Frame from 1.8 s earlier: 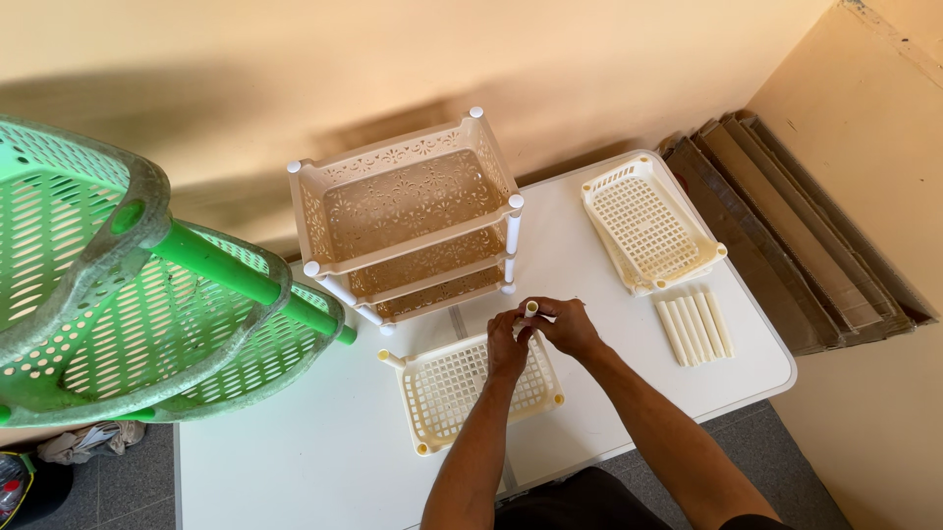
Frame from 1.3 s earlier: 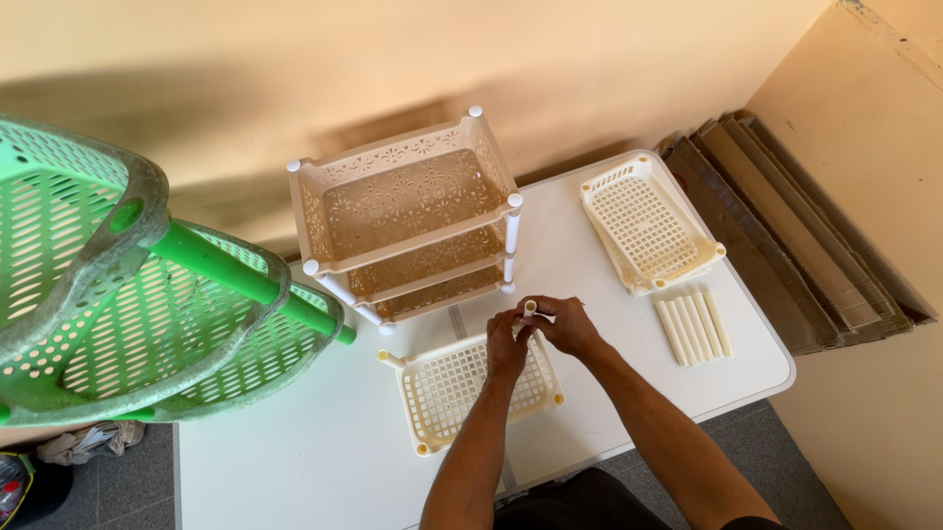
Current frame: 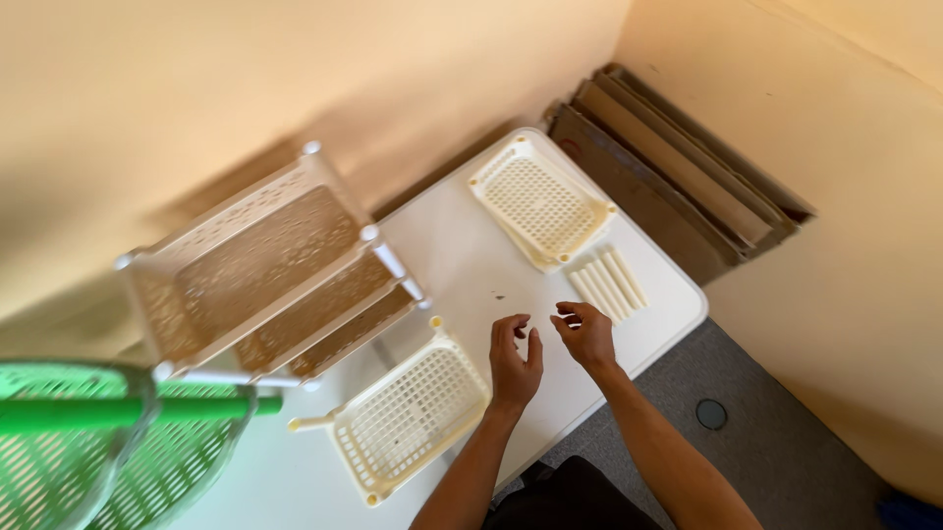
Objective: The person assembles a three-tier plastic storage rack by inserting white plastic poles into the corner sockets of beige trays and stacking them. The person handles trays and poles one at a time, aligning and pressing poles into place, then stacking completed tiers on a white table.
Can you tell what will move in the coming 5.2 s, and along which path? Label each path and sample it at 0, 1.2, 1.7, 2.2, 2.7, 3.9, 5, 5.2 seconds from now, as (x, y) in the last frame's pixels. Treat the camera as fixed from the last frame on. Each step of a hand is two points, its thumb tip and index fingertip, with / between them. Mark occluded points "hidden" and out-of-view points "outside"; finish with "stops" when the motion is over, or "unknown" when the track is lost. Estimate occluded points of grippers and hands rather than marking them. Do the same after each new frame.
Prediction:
white plastic pole: (584, 293) (538, 304) (388, 435) (334, 517) (353, 504) stops
left hand: (535, 332)/(528, 320) (547, 326)/(542, 320) (394, 447)/(387, 437) (339, 523)/(328, 510) (362, 521)/(343, 504) (372, 498)/(365, 486) stops
right hand: (554, 319)/(560, 307) (551, 332)/(552, 317) (401, 447)/(390, 431) (349, 518)/(332, 509) (354, 514)/(349, 508) (347, 525)/(325, 495) (351, 523)/(343, 509) outside/(339, 507)

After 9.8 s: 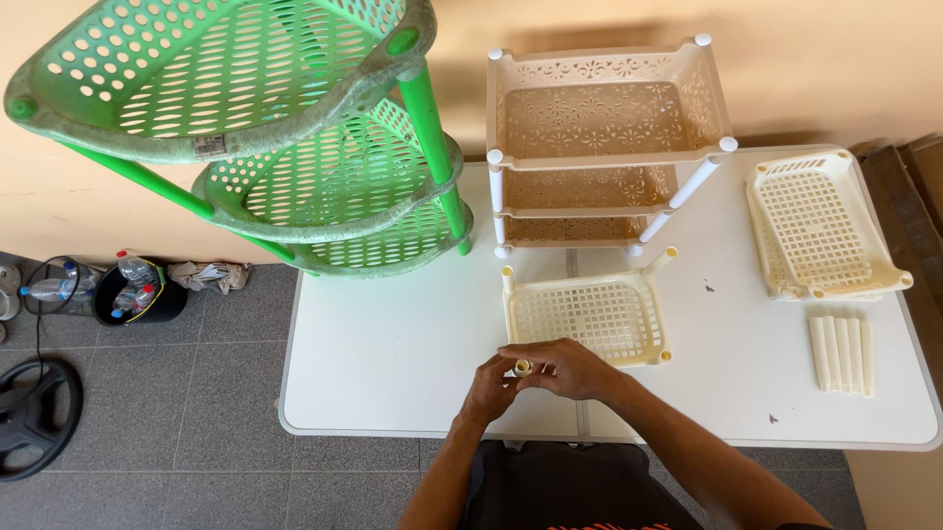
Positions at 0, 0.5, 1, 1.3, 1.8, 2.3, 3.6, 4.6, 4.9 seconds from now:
white plastic pole: (819, 353) (819, 353) (819, 353) (819, 353) (819, 353) (819, 353) (715, 351) (672, 367) (673, 366)
left hand: (528, 377)/(528, 359) (528, 378)/(527, 360) (523, 381)/(524, 365) (529, 387)/(525, 348) (612, 425)/(599, 420) (791, 365)/(787, 357) (692, 356)/(702, 350) (673, 377)/(665, 362) (671, 374)/(667, 363)
right hand: (522, 390)/(508, 356) (523, 380)/(505, 361) (510, 384)/(521, 367) (517, 401)/(515, 345) (680, 354)/(685, 338) (807, 369)/(811, 363) (703, 366)/(699, 353) (676, 374)/(674, 367) (673, 374)/(676, 369)

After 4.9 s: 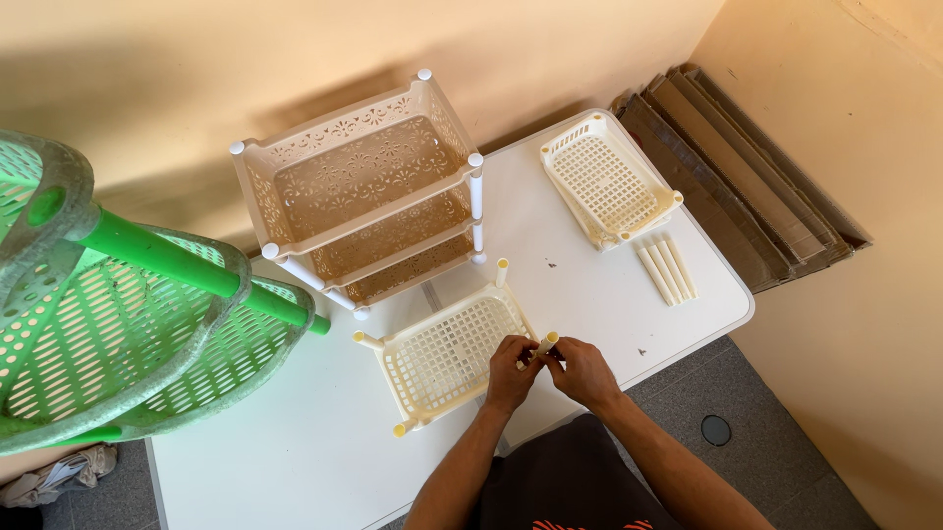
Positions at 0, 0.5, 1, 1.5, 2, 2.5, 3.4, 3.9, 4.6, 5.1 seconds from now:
right hand: (544, 356)/(546, 350) (545, 353)/(539, 331) stops

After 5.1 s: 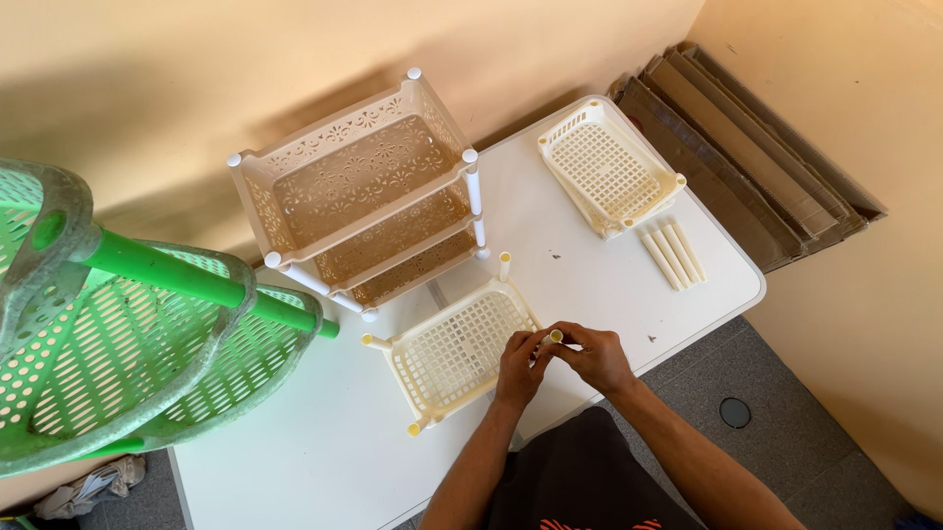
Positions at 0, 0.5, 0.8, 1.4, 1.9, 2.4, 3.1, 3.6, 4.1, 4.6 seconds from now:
cream perforated plastic tray: (609, 163) (609, 163) (609, 163) (609, 163) (610, 160) (600, 166) (635, 96) (379, 216) (339, 259) (408, 278)
left hand: (552, 351)/(549, 330) (551, 351)/(549, 330) (552, 359)/(549, 331) (566, 255)/(567, 246) (561, 124)/(565, 114) (540, 133)/(541, 136) (532, 49)/(537, 46) (238, 302)/(241, 282) (212, 387)/(201, 366) (240, 385)/(233, 365)
right hand: (548, 347)/(547, 329) (546, 349)/(548, 330) (548, 358)/(549, 323) (615, 267)/(618, 254) (656, 221)/(655, 217) (650, 215)/(647, 212) (728, 172)/(728, 151) (536, 187)/(524, 161) (499, 232)/(495, 190) (541, 239)/(546, 214)

